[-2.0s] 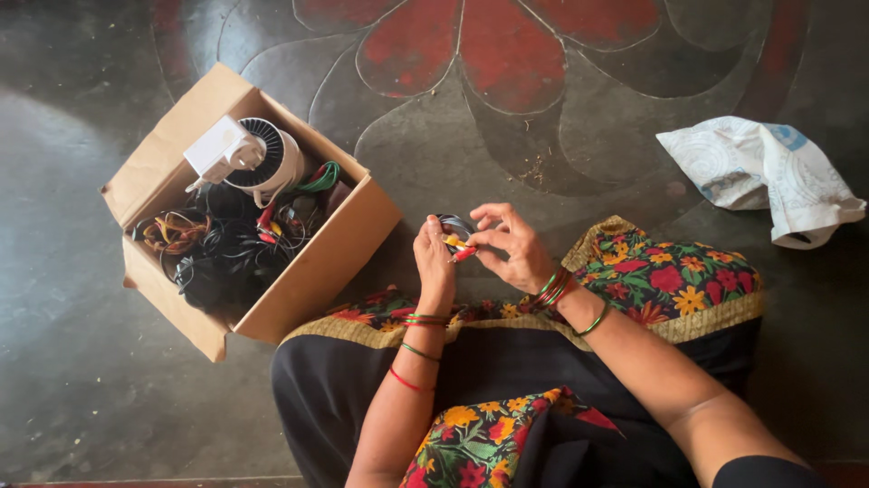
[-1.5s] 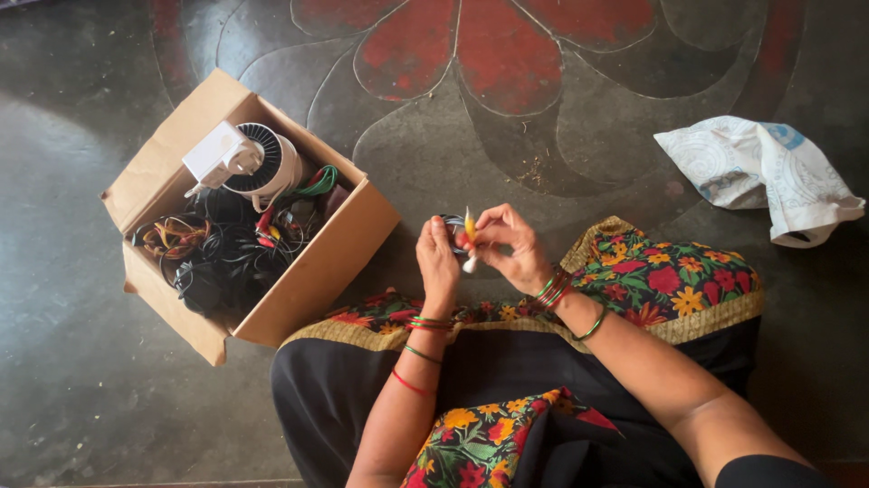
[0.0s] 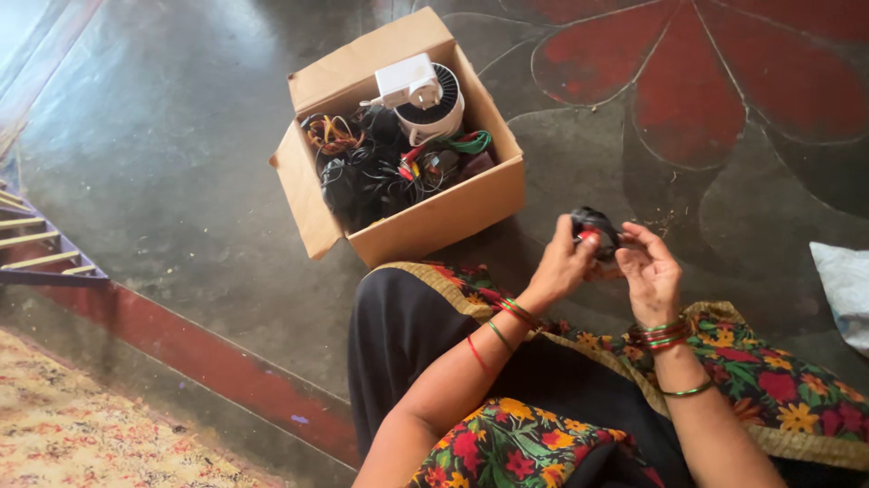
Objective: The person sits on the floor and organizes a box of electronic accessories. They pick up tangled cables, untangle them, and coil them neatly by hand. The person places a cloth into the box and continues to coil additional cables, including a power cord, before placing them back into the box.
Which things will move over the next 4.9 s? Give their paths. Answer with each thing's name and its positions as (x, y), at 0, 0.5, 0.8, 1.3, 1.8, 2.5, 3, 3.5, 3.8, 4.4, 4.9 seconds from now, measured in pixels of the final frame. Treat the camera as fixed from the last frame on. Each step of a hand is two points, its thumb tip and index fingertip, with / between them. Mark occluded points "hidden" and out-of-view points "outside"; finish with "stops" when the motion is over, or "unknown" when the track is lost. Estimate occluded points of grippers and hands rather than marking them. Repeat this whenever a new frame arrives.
coiled RCA cable with colored plugs: (593, 233) (449, 153) (447, 157) (447, 165) stops
black power cord: (367, 140) (367, 140) (367, 140) (367, 140) (367, 140) (362, 142) (353, 112) (557, 237) (599, 232) stops
cardboard box of accessories: (402, 146) (402, 146) (402, 146) (402, 146) (402, 146) (402, 146) (402, 146) (402, 146) (402, 146) (403, 137) (396, 111)
left hand: (596, 234)/(585, 229) (451, 160)/(445, 149) (458, 165)/(431, 140) (369, 184)/(313, 162) (349, 166)/(338, 182) (361, 157)/(359, 150) (341, 131)/(330, 112) (557, 233)/(555, 211) (520, 209)/(508, 200) (417, 180)/(421, 182) (438, 150)/(444, 149)
right hand: (621, 251)/(626, 227) (605, 257)/(605, 243) (601, 261)/(602, 246) (596, 263)/(594, 252) (599, 262)/(596, 251) (604, 254)/(601, 243) (606, 250)/(604, 240) (668, 224)/(672, 209) (684, 230)/(689, 215) (678, 237)/(682, 222) (661, 239)/(663, 225)

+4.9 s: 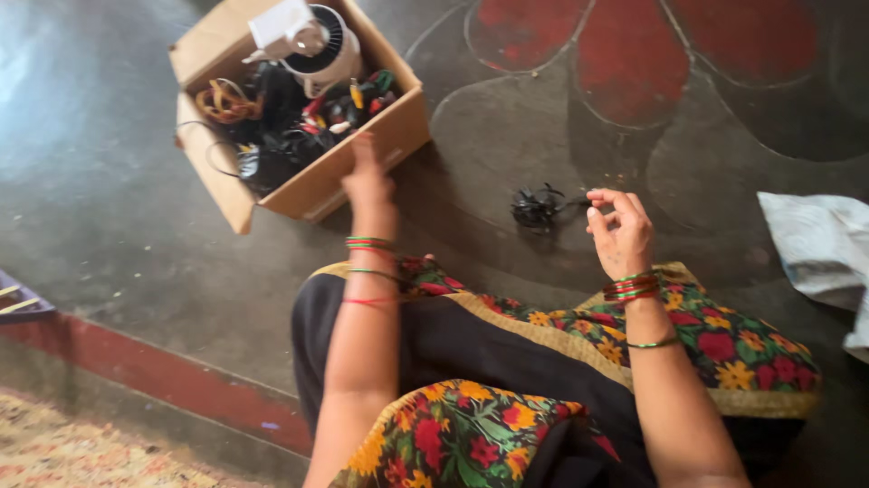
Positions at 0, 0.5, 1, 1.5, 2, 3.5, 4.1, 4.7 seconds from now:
white cloth with blue print: (826, 252) (826, 252) (826, 252) (826, 252) (835, 252) (512, 235) (176, 95) (253, 118)
left hand: (360, 143)/(370, 142) (412, 197)/(361, 210) (493, 280)/(469, 213) (492, 289)/(476, 214) (498, 280)/(476, 207) (497, 233)/(506, 212) (128, 98)/(142, 62) (270, 125)/(244, 125)
right hand: (592, 209)/(592, 194) (560, 226)/(558, 210) (600, 216)/(604, 192) (853, 257)/outside (821, 262)/(834, 261) (566, 233)/(550, 220) (537, 253)/(535, 242) (527, 266)/(525, 256)

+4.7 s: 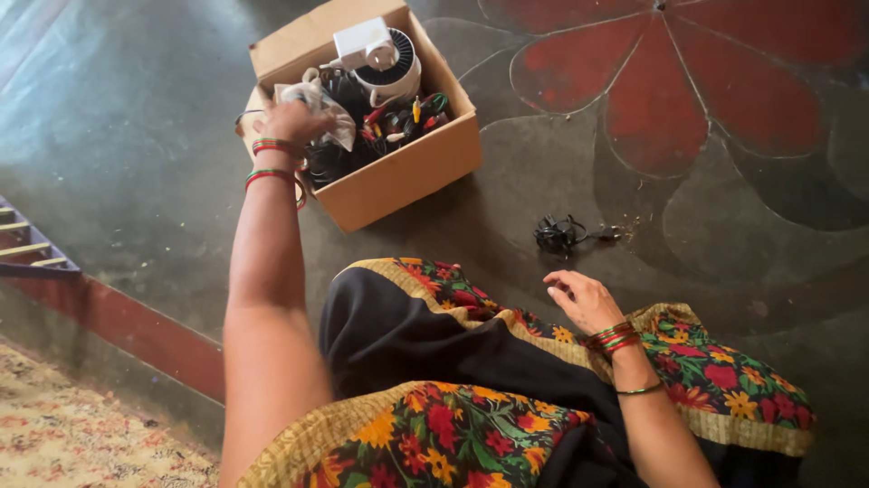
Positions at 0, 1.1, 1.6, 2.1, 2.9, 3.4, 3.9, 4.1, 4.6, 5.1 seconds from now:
black power cord: (562, 236) (560, 227) (560, 229) (557, 232) (560, 230) (566, 226) (559, 236) (558, 237) (551, 254) (567, 257)
white cloth with blue print: (316, 111) (324, 90) stops
left hand: (331, 120)/(305, 116) (546, 243)/(552, 210) (545, 228)/(545, 219) (543, 229)/(546, 234) (542, 226)/(538, 218) (552, 226)/(553, 204) (556, 239)/(559, 224) (556, 235)/(554, 230) (557, 237)/(552, 246) (572, 259)/(559, 262)
right hand: (552, 290)/(551, 281) (659, 244)/(667, 233) (620, 242)/(619, 236) (581, 244)/(579, 222) (582, 256)/(585, 223) (584, 250)/(597, 219) (610, 241)/(623, 228) (603, 238)/(604, 235) (565, 246)/(590, 218) (602, 238)/(609, 235)

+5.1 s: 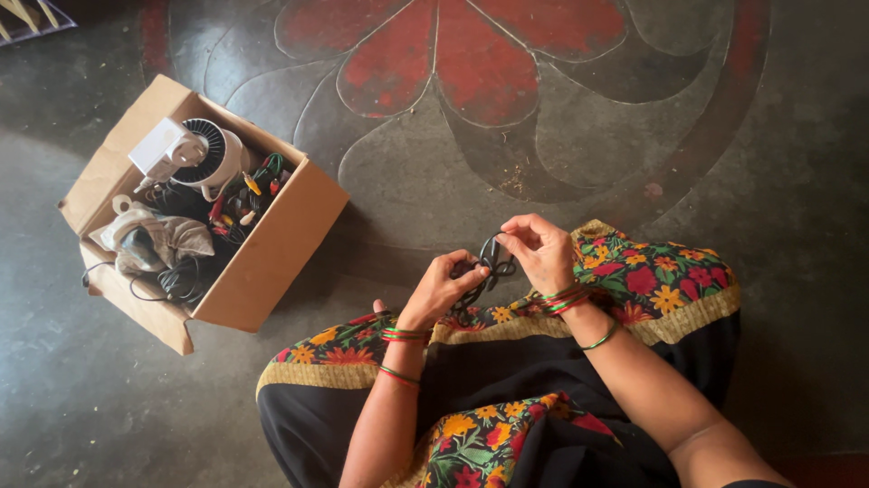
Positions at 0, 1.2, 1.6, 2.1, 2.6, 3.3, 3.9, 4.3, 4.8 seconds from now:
black power cord: (482, 267) (481, 267) (481, 266) (459, 266) (473, 237) (455, 243) (462, 246) (463, 243) (482, 234)
left hand: (485, 270)/(478, 277) (467, 262)/(471, 244) (462, 255)/(465, 252) (435, 239)/(432, 230) (440, 240)/(431, 227) (445, 240)/(443, 240) (454, 248)/(456, 234) (459, 249)/(456, 245) (443, 237)/(445, 237)
right hand: (502, 235)/(506, 228) (486, 243)/(493, 240) (477, 248)/(484, 243) (474, 270)/(474, 260) (496, 238)/(494, 230) (482, 253)/(487, 244) (484, 255)/(482, 255) (472, 263)/(478, 245) (503, 224)/(498, 216)

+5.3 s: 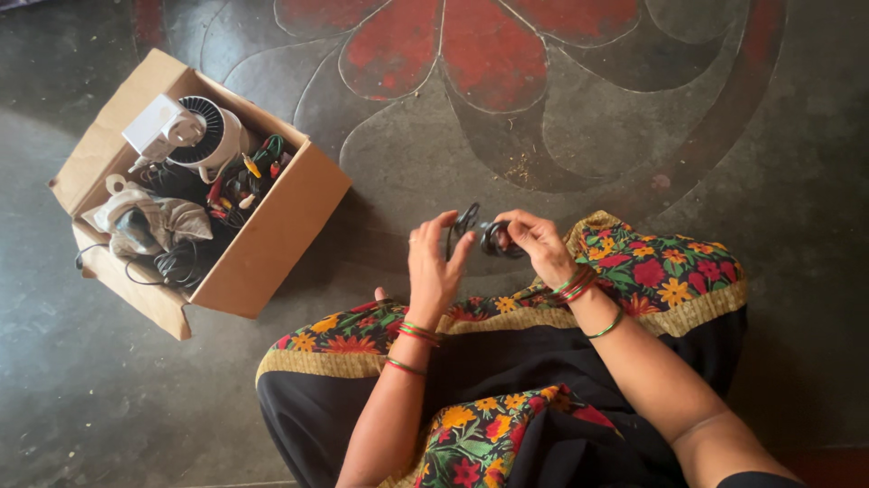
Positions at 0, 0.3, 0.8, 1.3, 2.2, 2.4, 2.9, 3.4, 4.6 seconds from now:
black power cord: (486, 235) (483, 220) (446, 233) (486, 229) (488, 233) (488, 232) (476, 244) (491, 221) (467, 228)
left hand: (464, 235)/(453, 219) (440, 225)/(448, 225) (432, 226)/(446, 229) (403, 222)/(417, 226) (478, 243)/(473, 219) (480, 243)/(465, 220) (457, 246)/(461, 240) (511, 295)/(516, 269) (452, 233)/(462, 221)
right hand: (512, 225)/(494, 229) (532, 208)/(515, 210) (508, 228)/(502, 207) (547, 192)/(534, 192) (536, 209)/(516, 215) (530, 216)/(510, 216) (518, 212)/(508, 209) (550, 196)/(540, 200) (482, 263)/(478, 238)

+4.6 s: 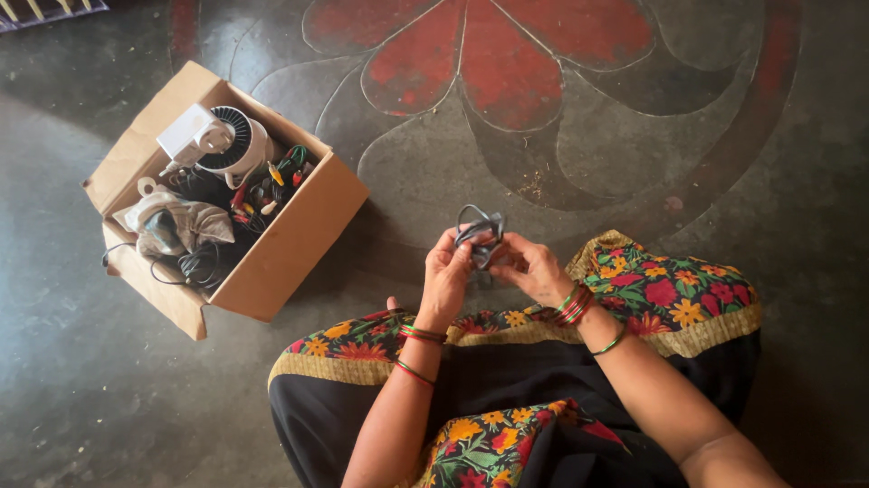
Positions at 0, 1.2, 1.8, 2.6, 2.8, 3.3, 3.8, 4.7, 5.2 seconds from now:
black power cord: (479, 236) (474, 247) (486, 264) (465, 253) (461, 251) (458, 249) (463, 254) (447, 246) (455, 241)
left hand: (465, 240)/(474, 228) (453, 233)/(461, 227) (473, 245)/(482, 237) (446, 233)/(455, 233) (436, 230)/(445, 230) (436, 230)/(446, 228) (453, 235)/(457, 230) (425, 234)/(425, 229) (439, 232)/(443, 224)
right hand: (493, 271)/(490, 247) (521, 229)/(514, 236) (506, 251)/(499, 249) (505, 246)/(503, 240) (508, 255)/(504, 245) (523, 230)/(525, 225) (493, 269)/(494, 263) (494, 256)/(518, 197) (504, 244)/(499, 252)

